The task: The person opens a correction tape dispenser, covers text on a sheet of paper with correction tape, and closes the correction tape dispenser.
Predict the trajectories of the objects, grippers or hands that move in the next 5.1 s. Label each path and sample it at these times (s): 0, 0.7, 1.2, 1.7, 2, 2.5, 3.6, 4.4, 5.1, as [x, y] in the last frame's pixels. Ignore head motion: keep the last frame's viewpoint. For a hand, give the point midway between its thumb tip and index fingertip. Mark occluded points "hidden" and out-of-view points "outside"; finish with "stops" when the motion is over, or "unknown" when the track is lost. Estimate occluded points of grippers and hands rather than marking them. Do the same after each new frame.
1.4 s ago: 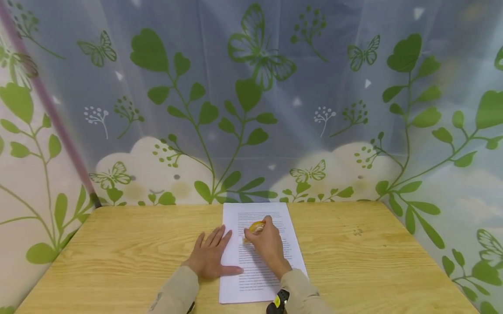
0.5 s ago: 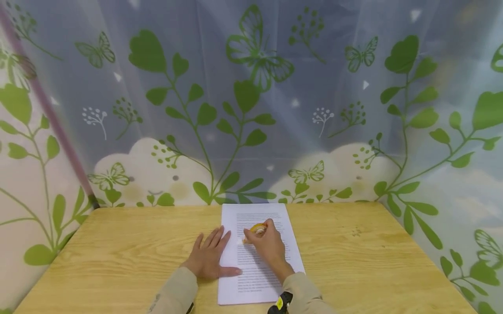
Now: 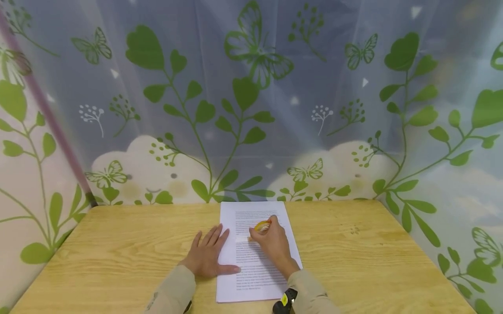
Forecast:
orange correction tape dispenser: [262, 227] [275, 227] [283, 227] [293, 227] [295, 228] [306, 226] [253, 229] [250, 231] [255, 230]
right hand: [257, 224] [269, 224] [277, 223] [286, 224] [288, 223] [299, 218] [247, 223] [246, 225] [250, 226]

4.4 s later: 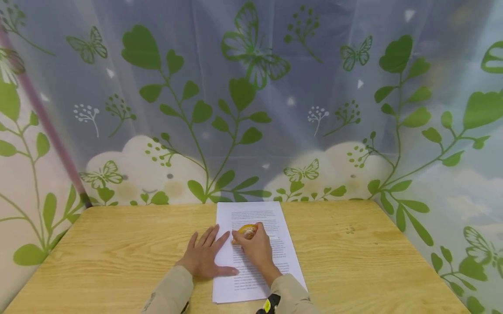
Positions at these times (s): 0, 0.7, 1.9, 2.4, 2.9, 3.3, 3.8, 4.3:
orange correction tape dispenser: [246, 231] [251, 230] [268, 229] [277, 229] [288, 229] [293, 228] [296, 228] [303, 227]
right hand: [242, 226] [246, 226] [262, 226] [271, 225] [281, 224] [285, 224] [288, 224] [296, 220]

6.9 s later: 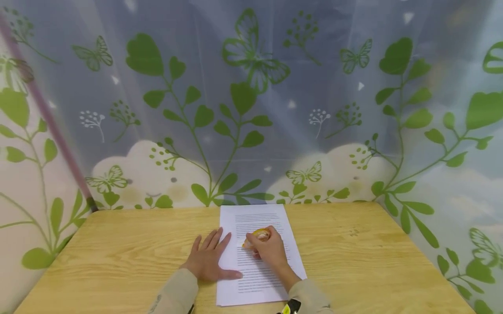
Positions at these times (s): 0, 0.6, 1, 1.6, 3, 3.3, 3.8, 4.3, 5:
orange correction tape dispenser: [260, 235] [252, 235] [250, 234] [258, 234] [278, 233] [283, 233] [291, 233] [298, 232] [301, 233]
right hand: [253, 228] [246, 230] [245, 230] [253, 230] [273, 231] [277, 230] [284, 230] [291, 230] [293, 230]

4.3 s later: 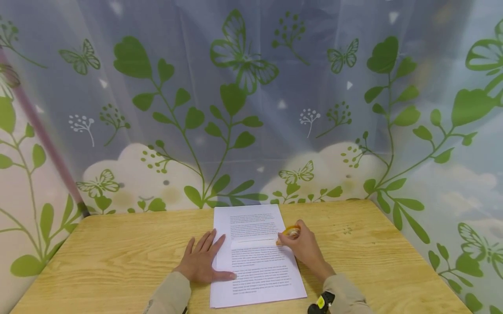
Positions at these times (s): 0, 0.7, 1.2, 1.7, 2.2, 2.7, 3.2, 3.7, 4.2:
orange correction tape dispenser: [292, 232] [294, 232] [302, 230] [308, 230] [277, 232] [250, 236] stops
right hand: [284, 230] [286, 230] [294, 222] [303, 219] [271, 222] [245, 228] [242, 230] stops

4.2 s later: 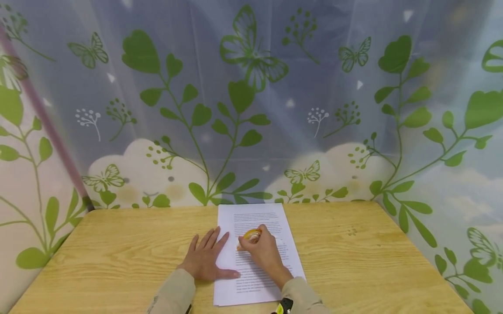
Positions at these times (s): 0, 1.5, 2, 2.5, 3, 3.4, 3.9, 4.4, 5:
orange correction tape dispenser: [251, 235] [276, 235] [285, 234] [296, 235] [300, 234] [306, 233] [309, 232] [303, 233] [300, 233]
right hand: [246, 232] [270, 232] [278, 231] [287, 230] [292, 231] [297, 225] [303, 224] [293, 227] [292, 229]

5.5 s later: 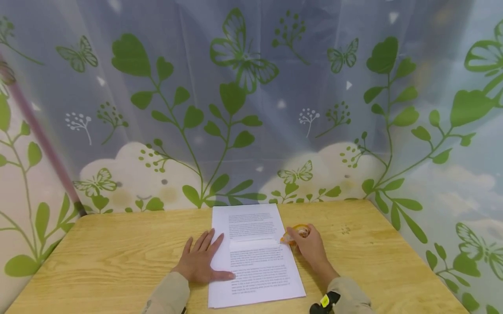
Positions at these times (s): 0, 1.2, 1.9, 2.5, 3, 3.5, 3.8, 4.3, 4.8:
orange correction tape dispenser: [299, 231] [301, 230] [271, 236] [248, 238] [245, 239] [245, 239] [248, 239] [254, 239] [262, 238]
right hand: [290, 224] [292, 221] [265, 228] [242, 232] [239, 233] [240, 234] [242, 234] [248, 235] [255, 234]

